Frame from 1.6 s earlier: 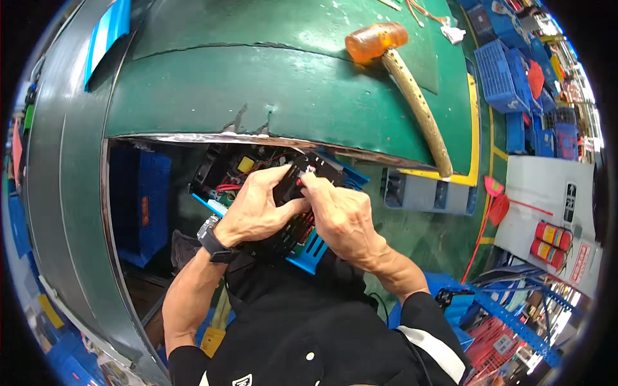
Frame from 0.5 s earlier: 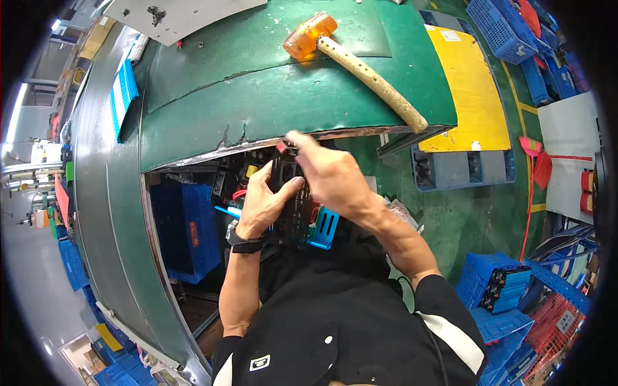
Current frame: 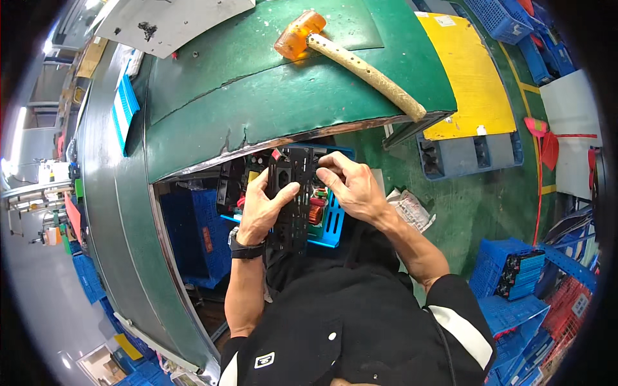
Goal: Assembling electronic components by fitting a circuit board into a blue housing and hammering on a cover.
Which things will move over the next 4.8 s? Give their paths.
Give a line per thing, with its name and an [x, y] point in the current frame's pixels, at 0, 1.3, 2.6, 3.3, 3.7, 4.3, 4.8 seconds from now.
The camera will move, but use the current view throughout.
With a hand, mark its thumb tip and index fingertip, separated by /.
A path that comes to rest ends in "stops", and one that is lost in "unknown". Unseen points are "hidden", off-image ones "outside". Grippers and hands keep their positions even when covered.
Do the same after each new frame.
blue housing with circuit board: [317, 205] [317, 205] [326, 201] [327, 208] [306, 224] [310, 195] [330, 185]
black socket cover panel with red switch: [292, 201] [297, 198] [297, 199] [296, 232] [272, 221] [282, 195] [298, 191]
left hand: [298, 186]/[294, 168] [293, 167]/[285, 154] [287, 167]/[290, 158] [282, 192]/[287, 186] [255, 162]/[275, 170] [270, 150]/[280, 157] [287, 170]/[291, 166]
right hand: [320, 173]/[322, 163] [307, 184]/[302, 189] [342, 170]/[341, 169] [348, 210]/[347, 209] [336, 219]/[333, 211] [335, 191]/[333, 188] [347, 196]/[347, 197]

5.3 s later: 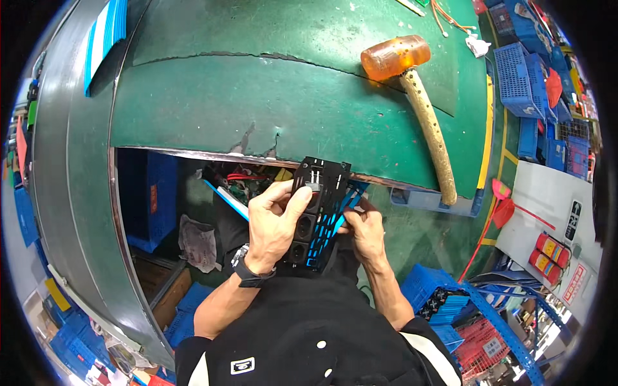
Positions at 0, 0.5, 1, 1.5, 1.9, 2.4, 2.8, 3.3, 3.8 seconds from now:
orange mallet with wooden handle: [417, 96] [419, 91] [411, 171] [382, 168] [394, 156] [359, 167] [365, 156] [446, 170] [380, 162]
black socket cover panel with red switch: [314, 214] [317, 215] [318, 213] [322, 212] [321, 209] [326, 217] [327, 213] stops
left hand: [308, 193]/[309, 183] [315, 188]/[318, 175] [319, 186]/[320, 177] [323, 188]/[323, 177] [322, 185]/[325, 179] [324, 184]/[323, 184] [329, 188]/[330, 188] [325, 184]/[327, 174] [324, 181]/[327, 178]
right hand: [344, 210]/[343, 198] [417, 120]/[430, 107] [394, 207]/[412, 163] [384, 190]/[398, 175] [402, 187]/[408, 158] [373, 188]/[383, 171] [375, 178]/[392, 163] [415, 188]/[429, 174] [387, 182]/[402, 172]

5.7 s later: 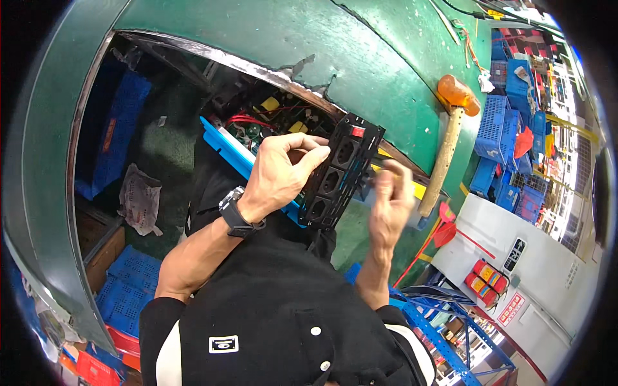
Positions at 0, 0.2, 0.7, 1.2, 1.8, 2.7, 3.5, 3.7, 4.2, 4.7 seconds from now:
black socket cover panel with red switch: [340, 172] [340, 171] [338, 179] [337, 185] [342, 189] [341, 186] [328, 135] [326, 131] [340, 131] [338, 130]
left hand: [326, 151]/[325, 154] [324, 150]/[326, 152] [319, 163]/[317, 164] [315, 184]/[321, 174] [331, 234]/[346, 203] [324, 227]/[342, 213] [282, 87]/[298, 88] [281, 83]/[292, 88] [304, 67]/[276, 92] [305, 79]/[286, 87]
right hand: [385, 170]/[381, 164] [356, 168]/[344, 157] [352, 180]/[341, 167] [359, 177]/[341, 165] [353, 181]/[340, 168] [345, 180]/[331, 171] [374, 161]/[357, 163] [379, 156]/[363, 158] [383, 163]/[367, 165] [385, 153]/[368, 153]

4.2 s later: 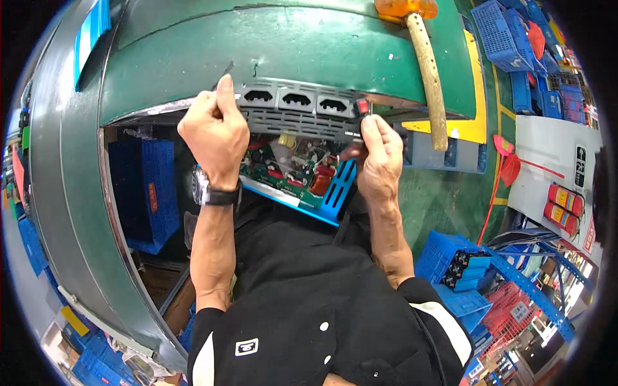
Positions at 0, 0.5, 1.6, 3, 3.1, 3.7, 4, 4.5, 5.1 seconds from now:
orange mallet with wooden handle: [422, 48] [422, 48] [422, 48] [422, 48] [417, 34] [326, 45] [312, 63] outside [406, 20]
left hand: [228, 78]/[224, 109] [235, 87]/[230, 101] [275, 115]/[292, 93] [289, 128]/[297, 97] [285, 129]/[291, 97] [286, 125]/[293, 96] [288, 128]/[294, 99] stops
right hand: [366, 117]/[351, 126] [363, 105]/[347, 114] [366, 106]/[354, 110] [446, 70]/[457, 68] [415, 57]/[435, 61] [375, 92]/[360, 63] [370, 86]/[347, 61] [357, 48]/[331, 12] [429, 71]/[426, 48]

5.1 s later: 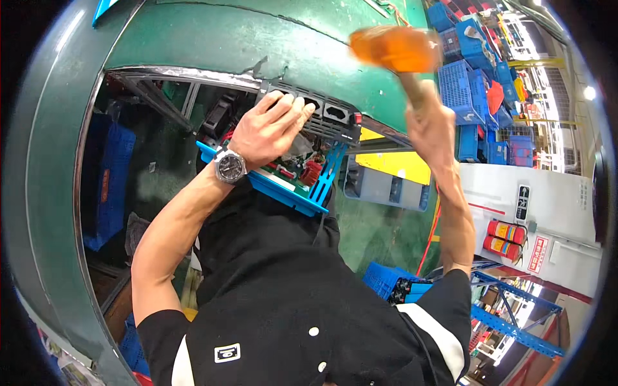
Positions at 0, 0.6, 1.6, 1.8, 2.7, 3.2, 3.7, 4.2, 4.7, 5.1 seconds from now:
orange mallet with wooden handle: [406, 69] [434, 82] [412, 112] [392, 109] [413, 100] stops
black socket cover panel with red switch: [314, 115] [308, 114] [302, 116] [296, 115] [297, 150] [294, 164] [296, 159] [295, 161] [299, 160] [302, 161]
left hand: [290, 130]/[311, 103] [287, 128]/[306, 103] [286, 129]/[308, 106] [283, 125]/[307, 106] [297, 145]/[315, 113] [300, 157]/[315, 126] [296, 155]/[312, 120] [295, 154]/[309, 119] [297, 155]/[312, 117] [298, 156]/[315, 118]
right hand: [410, 107]/[412, 91] [426, 114]/[428, 92] [410, 138]/[413, 122] [407, 138]/[408, 123] [364, 129]/[378, 110] [336, 144]/[347, 138] [330, 155]/[341, 135] [341, 153]/[340, 127] [328, 138]/[345, 141] [335, 141]/[345, 148]

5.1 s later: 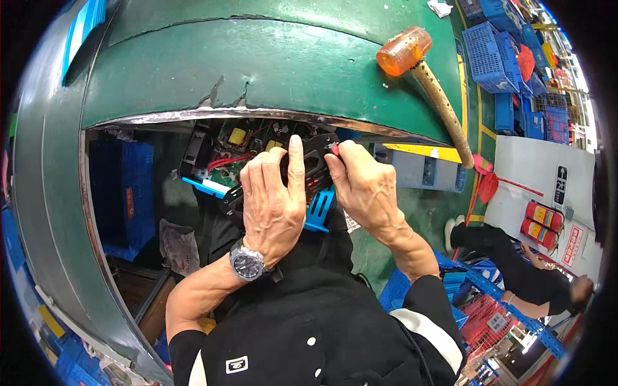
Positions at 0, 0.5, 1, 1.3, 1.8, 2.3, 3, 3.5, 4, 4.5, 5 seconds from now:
blue housing with circuit board: [234, 159] [234, 159] [234, 159] [234, 159] [234, 159] [234, 159] [255, 167] [274, 190] [269, 255] [281, 153] [253, 93]
black socket cover panel with red switch: [307, 166] [313, 166] [318, 167] [292, 171] [279, 170] [300, 165] [295, 175] [270, 165] [242, 202] [244, 119] [206, 46]
left hand: [287, 178]/[294, 135] [291, 177]/[297, 138] [292, 178]/[302, 140] [281, 183]/[294, 146] [273, 190]/[288, 149] [304, 202]/[296, 148] [243, 206]/[243, 189] [236, 183]/[225, 189] [218, 283]/[194, 263] [207, 142]/[165, 148] [141, 54]/[159, 59]
right hand: [328, 155]/[342, 160] [332, 157]/[344, 156] [331, 154]/[343, 152] [321, 160]/[329, 143] [311, 160]/[305, 149] [354, 158]/[352, 150] [328, 161]/[318, 157] [319, 187]/[320, 190] [334, 261]/[321, 248] [353, 197]/[337, 193] [378, 156]/[418, 98]

